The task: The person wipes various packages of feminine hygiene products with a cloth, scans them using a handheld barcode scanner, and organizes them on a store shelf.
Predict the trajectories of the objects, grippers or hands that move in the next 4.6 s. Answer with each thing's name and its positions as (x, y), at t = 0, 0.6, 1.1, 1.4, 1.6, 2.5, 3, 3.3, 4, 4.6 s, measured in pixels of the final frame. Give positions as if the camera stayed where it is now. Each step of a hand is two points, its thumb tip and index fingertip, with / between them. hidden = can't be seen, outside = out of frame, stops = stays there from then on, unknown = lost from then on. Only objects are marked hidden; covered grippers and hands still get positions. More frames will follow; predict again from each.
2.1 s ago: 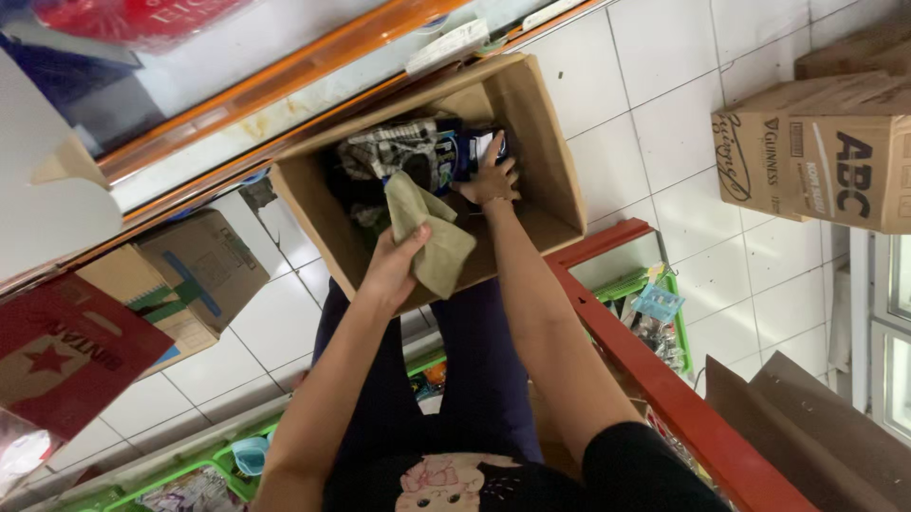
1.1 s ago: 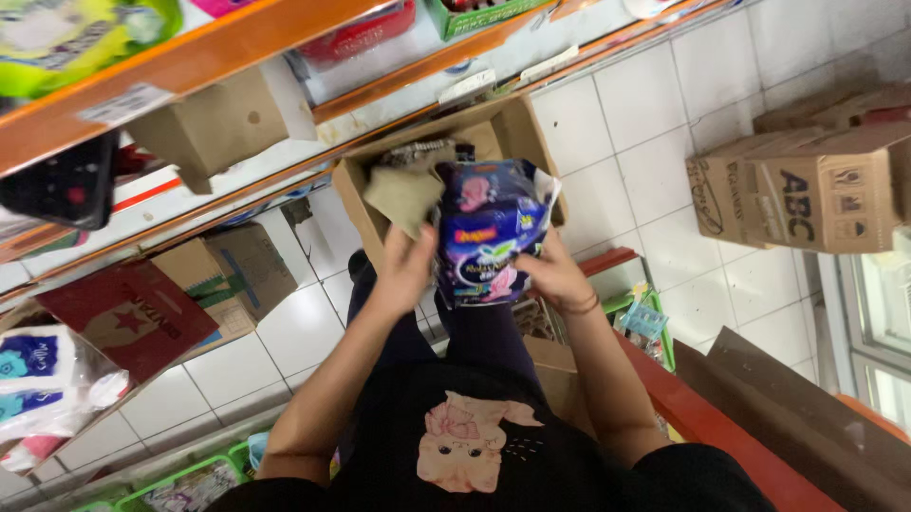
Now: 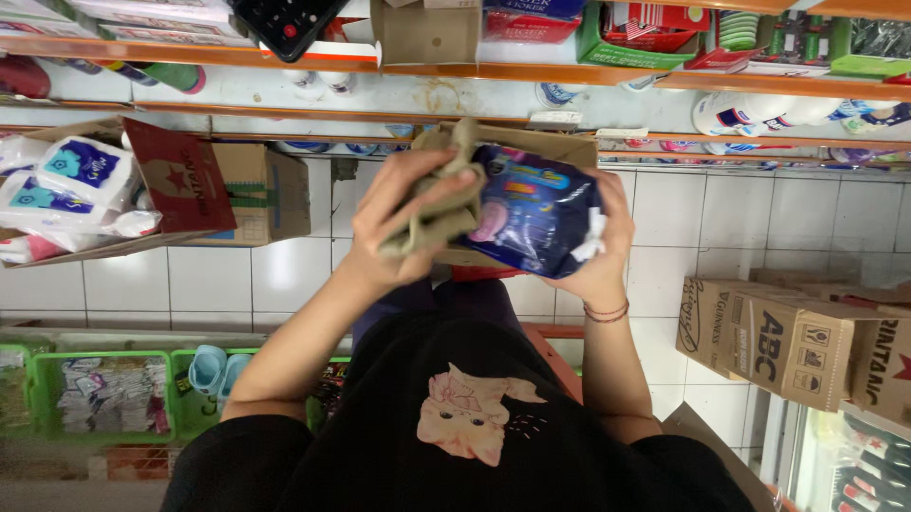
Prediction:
olive green cloth: (438, 202) (440, 166) (440, 252) (451, 179) (439, 162) (413, 199) (435, 222) (407, 195) (489, 203) (431, 207)
dark blue RelaxNight pad pack with pink pad picture: (532, 210) (516, 202) (574, 181) (527, 172) (509, 196) (558, 189) (627, 165) (495, 167) (543, 160) (562, 180)
left hand: (465, 227)/(477, 177) (459, 227)/(469, 152) (458, 270)/(465, 231) (476, 215)/(456, 143) (458, 200)/(468, 126) (383, 196)/(437, 148) (359, 213)/(427, 172) (465, 214)/(430, 136) (513, 243)/(534, 204) (432, 236)/(436, 162)
right hand: (521, 250)/(579, 179) (503, 228)/(558, 155) (614, 193)/(588, 172) (511, 232)/(567, 184) (502, 240)/(558, 181) (611, 235)/(591, 159) (576, 194)/(620, 182) (494, 229)/(598, 162) (550, 184)/(559, 161) (606, 208)/(591, 173)

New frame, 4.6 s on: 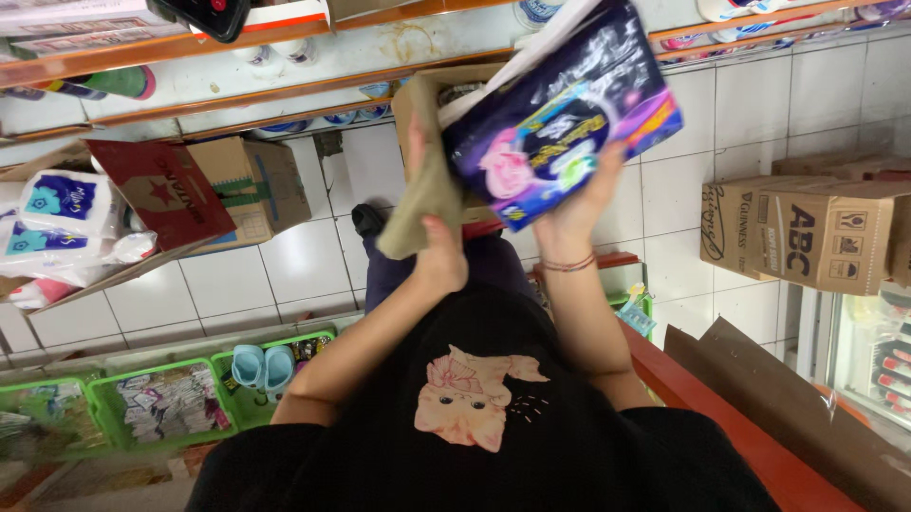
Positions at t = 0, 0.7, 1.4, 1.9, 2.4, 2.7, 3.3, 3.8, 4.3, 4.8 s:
olive green cloth: (424, 185) (494, 163) (572, 115) (572, 115) hidden hidden hidden hidden hidden hidden
dark blue RelaxNight pad pack with pink pad picture: (562, 121) (705, 151) (637, 176) (612, 174) (618, 148) (630, 136) (670, 94) (624, 128) (593, 167) (602, 188)
checkered cloth: (470, 105) (470, 105) (488, 83) (490, 94) (515, 113) (604, 160) (606, 165) (481, 220) (505, 230) (561, 152)
left hand: (431, 216)/(419, 130) (505, 176)/(505, 164) (524, 113)/(516, 87) (499, 97)/(481, 90) (500, 123)/(485, 91) (584, 250)/(650, 176) (619, 237)/(638, 168) (500, 193)/(508, 174) (505, 225)/(510, 206) (564, 238)/(569, 104)
right hand: (618, 144)/(594, 105) (718, 174)/(701, 146) (638, 183)/(674, 192) (606, 183)/(650, 187) (597, 183)/(662, 138) (619, 164)/(631, 131) (661, 153)/(648, 114) (693, 163)/(652, 115) (645, 147)/(623, 115) (598, 215)/(572, 145)

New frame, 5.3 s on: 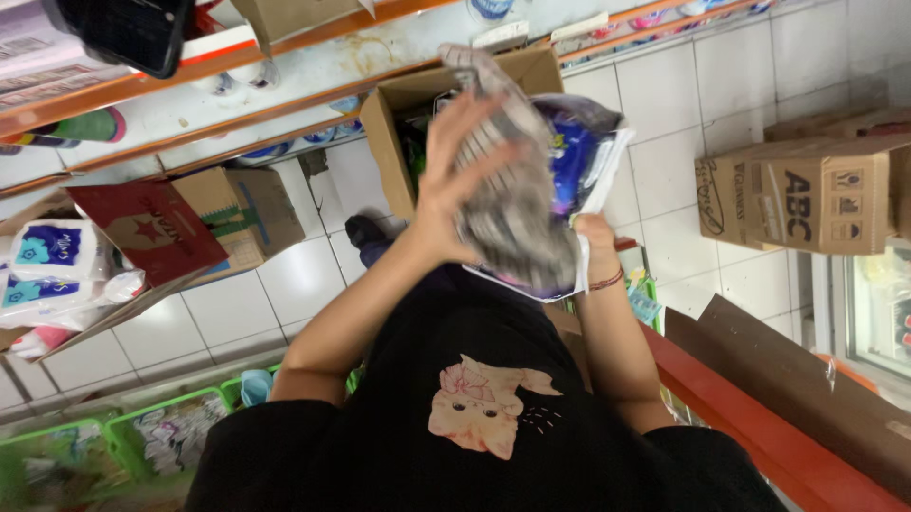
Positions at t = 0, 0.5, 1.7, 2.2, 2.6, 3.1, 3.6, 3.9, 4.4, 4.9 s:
dark blue RelaxNight pad pack with pink pad picture: (572, 185) (608, 206) (585, 202) (589, 199) (592, 188) (597, 208) (588, 234) (597, 212) (681, 144) (707, 137)
checkered cloth: (510, 185) (480, 146) (523, 149) stops
black handheld barcode scanner: hidden hidden hidden (469, 148) (527, 115) (493, 123) (501, 146) (491, 158) (571, 206) (646, 265)
left hand: (505, 258)/(512, 156) (484, 158)/(469, 119) (455, 153)/(457, 147) (480, 158)/(468, 162) (500, 172)/(502, 135) (488, 241)/(513, 133) (443, 246)/(495, 187) (478, 251)/(512, 202) (562, 264)/(575, 191) (619, 317)/(642, 262)
right hand: (567, 224)/(533, 169) (638, 220)/(614, 192) (616, 214)/(598, 202) (622, 214)/(605, 201) (630, 205)/(606, 182) (621, 239)/(601, 187) (540, 281)/(596, 230) (629, 255)/(616, 219) (739, 172)/(703, 132) (694, 172)/(666, 144)

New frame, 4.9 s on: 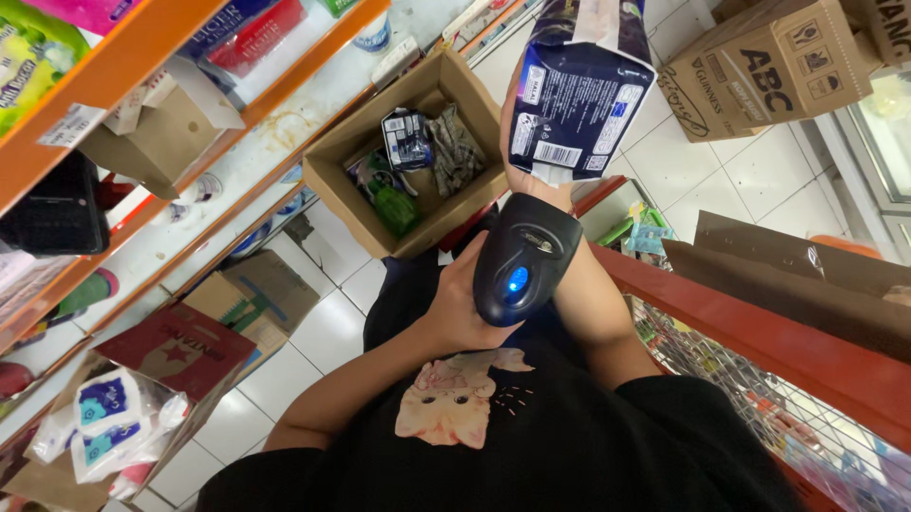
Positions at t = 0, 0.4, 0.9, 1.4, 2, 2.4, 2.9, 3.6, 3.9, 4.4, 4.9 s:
dark blue RelaxNight pad pack with pink pad picture: (581, 92) (574, 98) (554, 145) (499, 141) (410, 168) (239, 269) (16, 355) outside outside outside outside
black handheld barcode scanner: (524, 259) (481, 220) (374, 159) stops
left hand: (524, 310)/(522, 257) (482, 275)/(468, 217) (382, 167)/(380, 151) (403, 167)/(391, 154) (402, 253)/(296, 190) (247, 338)/(91, 346) (80, 365)/outside outside outside outside outside
right hand: (583, 128)/(546, 113) (613, 108)/(574, 90) (567, 169)/(549, 149) (499, 173)/(546, 133) (459, 209)/(454, 128) (303, 308)/(243, 273) (46, 340)/(2, 283) outside outside outside outside

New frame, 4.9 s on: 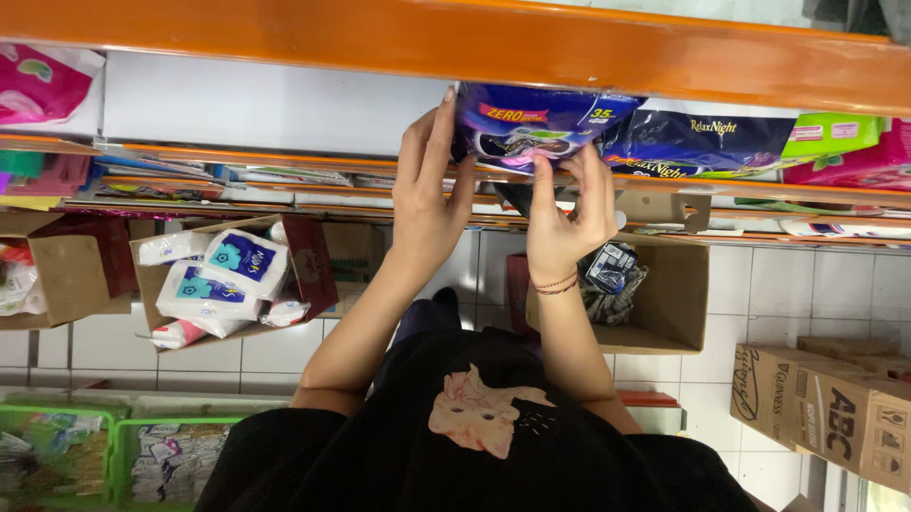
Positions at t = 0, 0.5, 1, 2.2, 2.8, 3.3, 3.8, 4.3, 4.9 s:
checkered cloth: (615, 300) (615, 300) (615, 300) (615, 300) (615, 300) (615, 300) (615, 300) (620, 273) (569, 275)
dark blue RelaxNight pad pack with pale blue pad picture: (609, 266) (609, 266) (609, 266) (609, 266) (595, 268) (650, 281) (691, 329) (695, 379) (698, 375)
left hand: (470, 156)/(450, 95) (473, 154)/(446, 106) (477, 151)/(458, 106) (630, 330)/(643, 324) (579, 293)/(583, 287) (630, 286)/(632, 285) (680, 305)/(679, 303) (638, 311)/(649, 308) (588, 301)/(602, 283)
right hand: (543, 156)/(585, 134) (540, 154)/(575, 132) (616, 146)/(631, 141) (703, 347)/(706, 345) (668, 339)/(670, 337) (651, 327)/(655, 322) (685, 356)/(678, 338) (702, 398)/(698, 384) (705, 398)/(695, 387)

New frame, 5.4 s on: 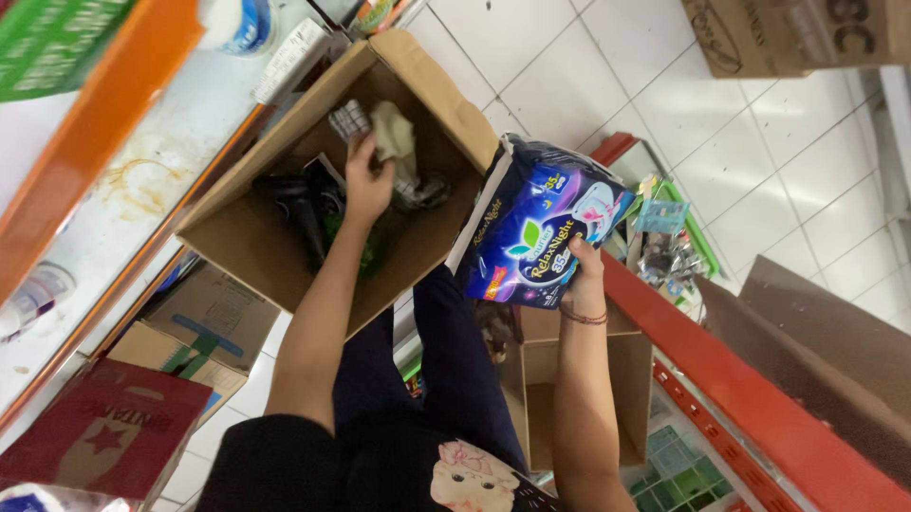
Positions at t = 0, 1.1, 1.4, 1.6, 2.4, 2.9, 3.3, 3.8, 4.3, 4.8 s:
olive green cloth: (394, 139) outside outside outside outside outside outside outside hidden hidden
checkered cloth: (373, 145) outside hidden hidden hidden hidden hidden hidden hidden hidden
dark blue RelaxNight pad pack with pale blue pad picture: (541, 223) (356, 417) (302, 370) (262, 389) outside (184, 440) outside (124, 435) outside (274, 432)
left hand: (391, 159)/(385, 125) outside outside outside outside outside outside outside outside/(165, 486) (189, 457)/(218, 439)
right hand: (574, 241)/(565, 208) (377, 472)/(339, 411) (325, 428)/(309, 371) (269, 461)/(239, 394) outside outside/(165, 451) outside outside/(12, 478) outside outside/(72, 427)

